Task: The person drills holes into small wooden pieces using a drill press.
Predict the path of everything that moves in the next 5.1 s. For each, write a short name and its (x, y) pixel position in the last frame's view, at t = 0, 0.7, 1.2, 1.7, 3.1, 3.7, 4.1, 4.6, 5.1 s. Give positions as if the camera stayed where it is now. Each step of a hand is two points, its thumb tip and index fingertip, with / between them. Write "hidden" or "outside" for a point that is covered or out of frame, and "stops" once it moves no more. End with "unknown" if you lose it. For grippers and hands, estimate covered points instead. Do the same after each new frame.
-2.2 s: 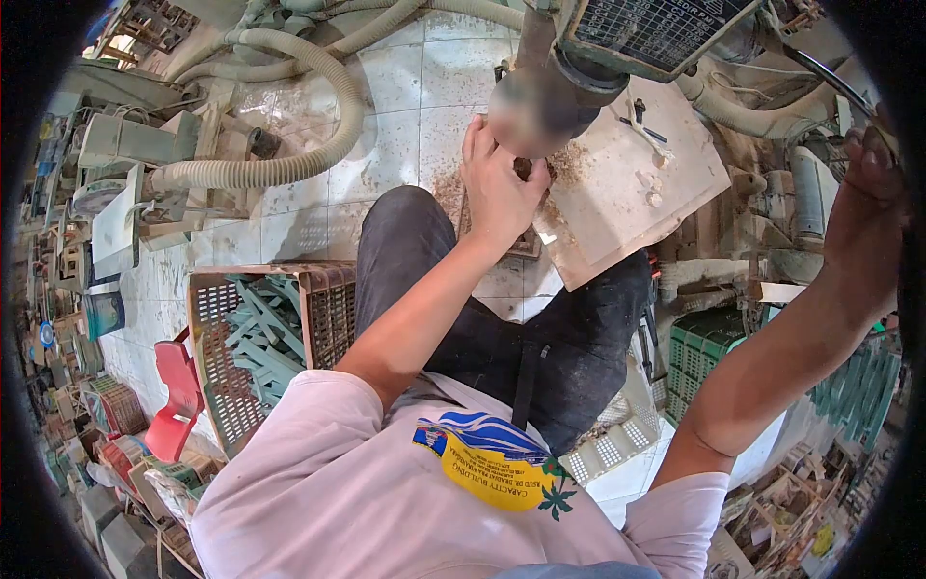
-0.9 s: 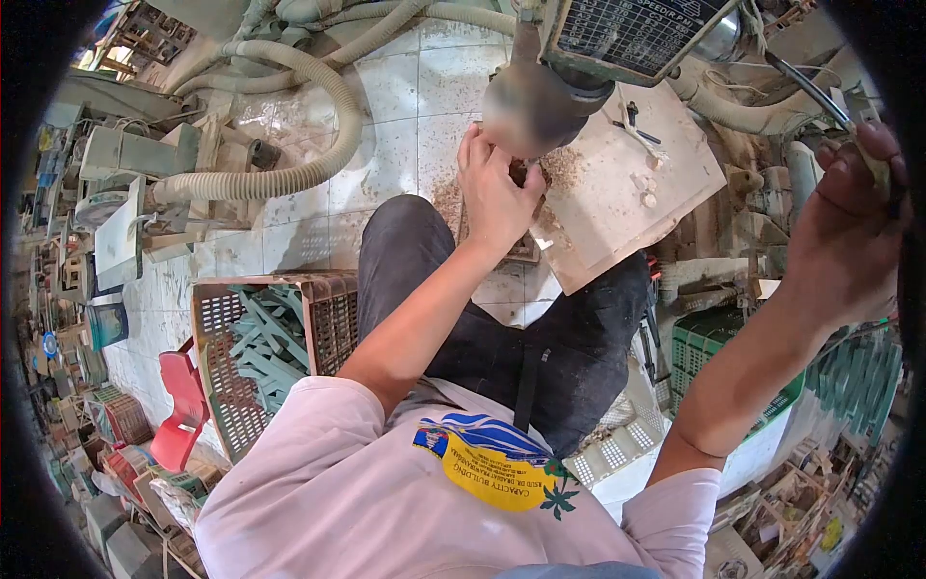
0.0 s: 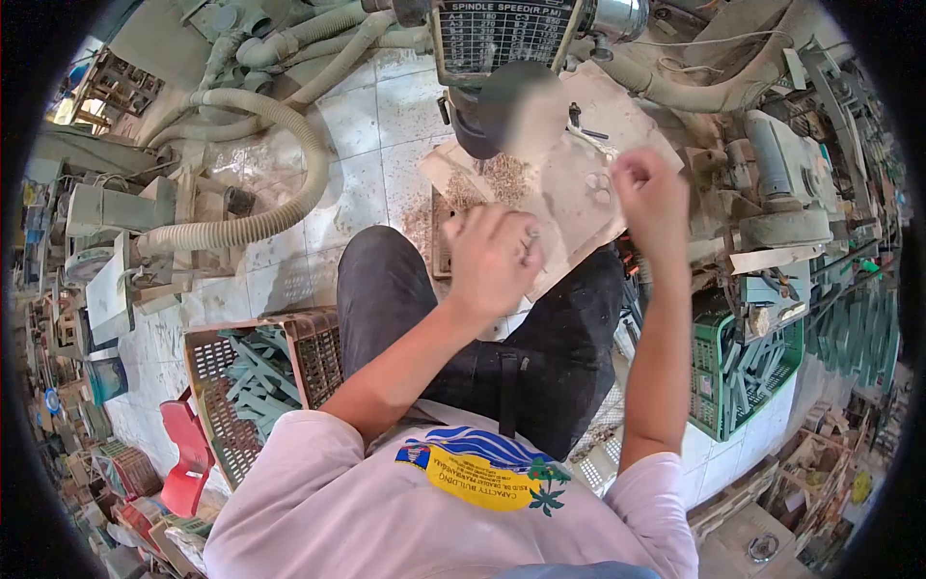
drill press feed lever: hidden hidden hidden hidden (747, 8) (751, 18) (755, 37) (751, 52) (747, 74)
small wooden ring: (530, 239) (535, 247) (480, 188) (479, 185) (480, 175) stops
left hand: (530, 239)/(528, 222) (531, 258)/(530, 235) (478, 202)/(470, 187) (481, 197)/(468, 183) (481, 191)/(472, 176) stops
right hand: (615, 167)/(621, 167) (553, 255)/(548, 240) (534, 244)/(534, 228) (580, 220)/(582, 205) unknown

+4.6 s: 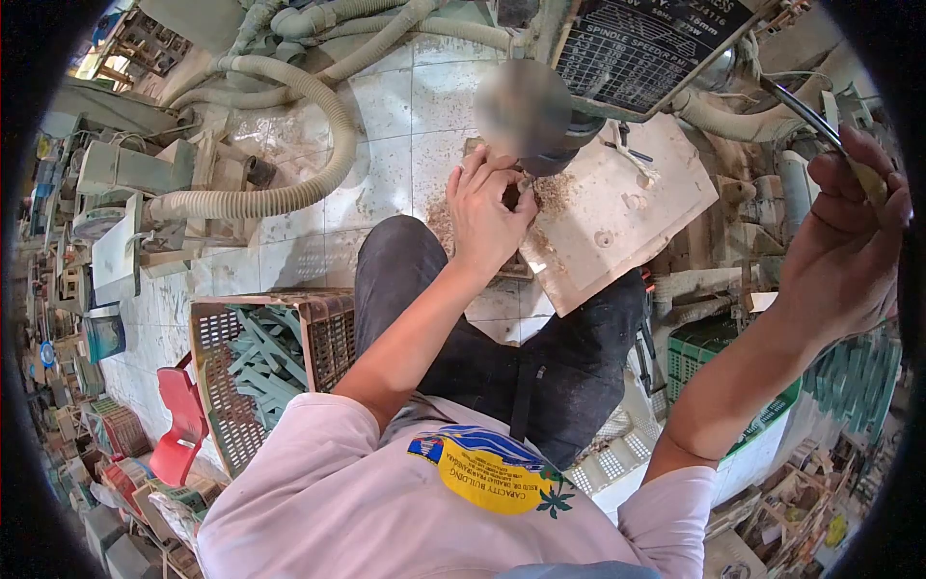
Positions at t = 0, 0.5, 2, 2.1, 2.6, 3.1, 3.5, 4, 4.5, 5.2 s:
drill press feed lever: (820, 126) (812, 146) hidden hidden outside outside outside hidden hidden hidden
small wooden ring: (522, 182) (524, 181) (619, 203) stops
small wooden ring: hidden hidden hidden hidden (601, 334) (586, 361) (553, 359) (557, 362) (549, 360) (530, 334)
left hand: (526, 195)/(515, 182) (525, 196)/(515, 182) (604, 247)/(602, 227) (608, 255)/(610, 236) (605, 339)/(610, 331) (582, 370)/(595, 361) (551, 351)/(556, 340) (551, 354)/(556, 350) (548, 355)/(549, 349) (531, 330)/(533, 330)

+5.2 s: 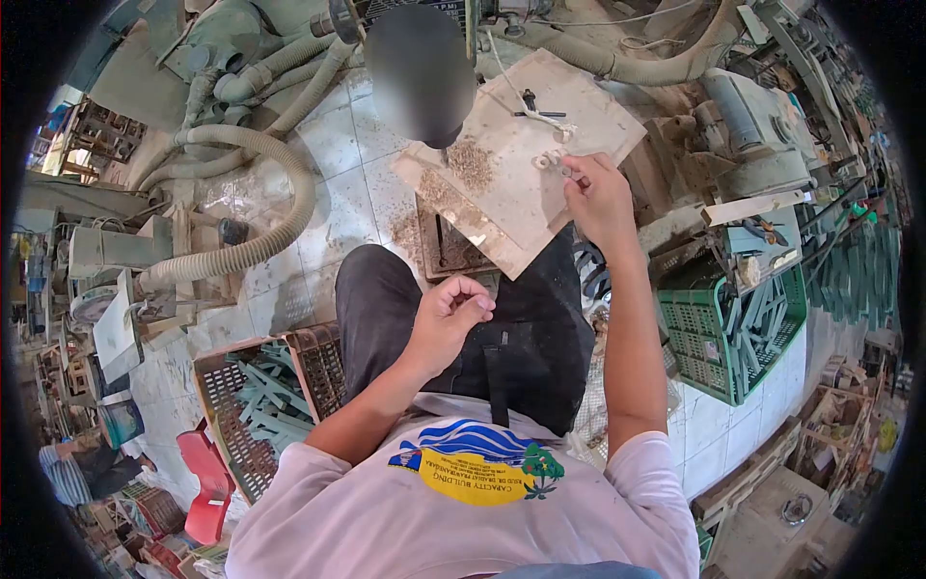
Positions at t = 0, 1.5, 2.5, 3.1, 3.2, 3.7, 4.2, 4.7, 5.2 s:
small wooden ring: (485, 303) (448, 222) (446, 173) stops
left hand: (484, 298)/(487, 298) (446, 229)/(449, 226) (448, 183)/(437, 177) stops
right hand: (569, 182)/(567, 161) (470, 209)/(471, 196) (501, 176)/(497, 173) outside unknown

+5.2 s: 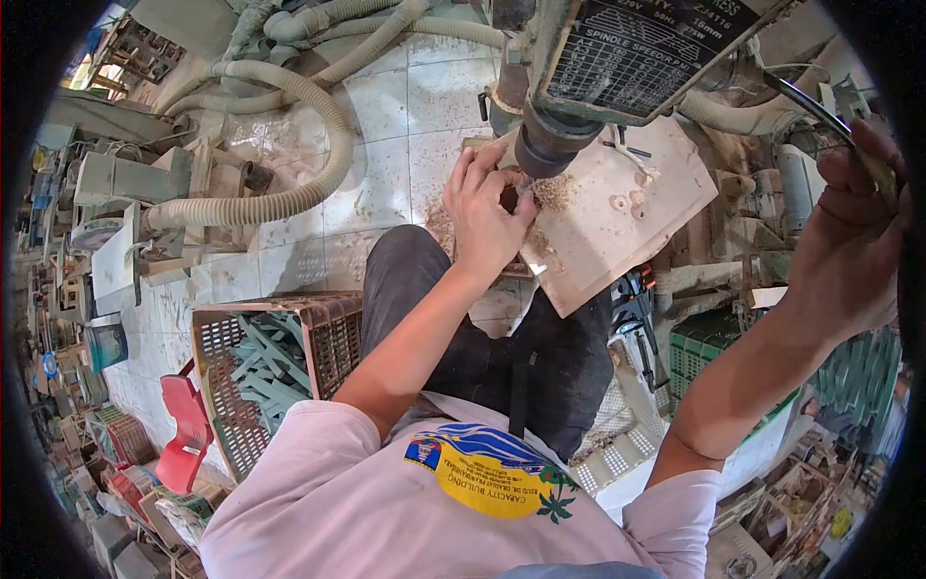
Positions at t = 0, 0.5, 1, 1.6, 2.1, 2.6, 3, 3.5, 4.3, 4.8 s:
drill press feed lever: (829, 119) (820, 145) hidden hidden hidden hidden hidden hidden hidden hidden
small wooden ring: (521, 184) (524, 184) (516, 188) hidden hidden (611, 219) stops
small wooden ring: hidden hidden hidden hidden hidden (552, 272) (533, 231) (525, 204) (522, 196) (522, 186)
left hand: (523, 197)/(514, 184) (527, 196)/(515, 186) (519, 192)/(513, 181) (616, 236)/(614, 217) (617, 241)/(622, 230) (552, 281)/(553, 268) (527, 238)/(525, 229) (516, 207)/(512, 201) (512, 205)/(509, 197) (526, 204)/(513, 190)

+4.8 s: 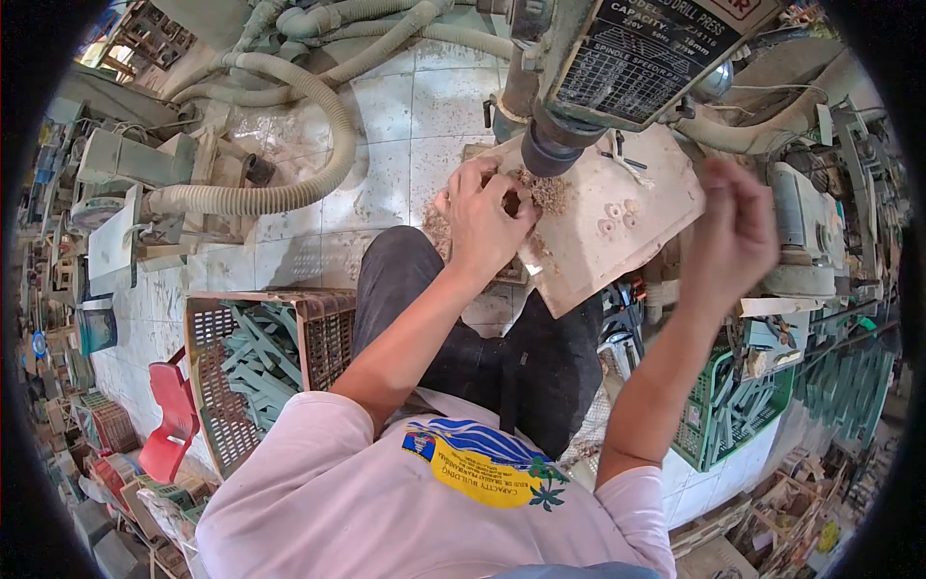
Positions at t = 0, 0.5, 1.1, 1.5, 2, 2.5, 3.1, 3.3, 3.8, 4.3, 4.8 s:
drill press feed lever: hidden (795, 34) (812, 70) (814, 89) (815, 104) (812, 114) (815, 114) (813, 117) (812, 128) (805, 142) (796, 157)

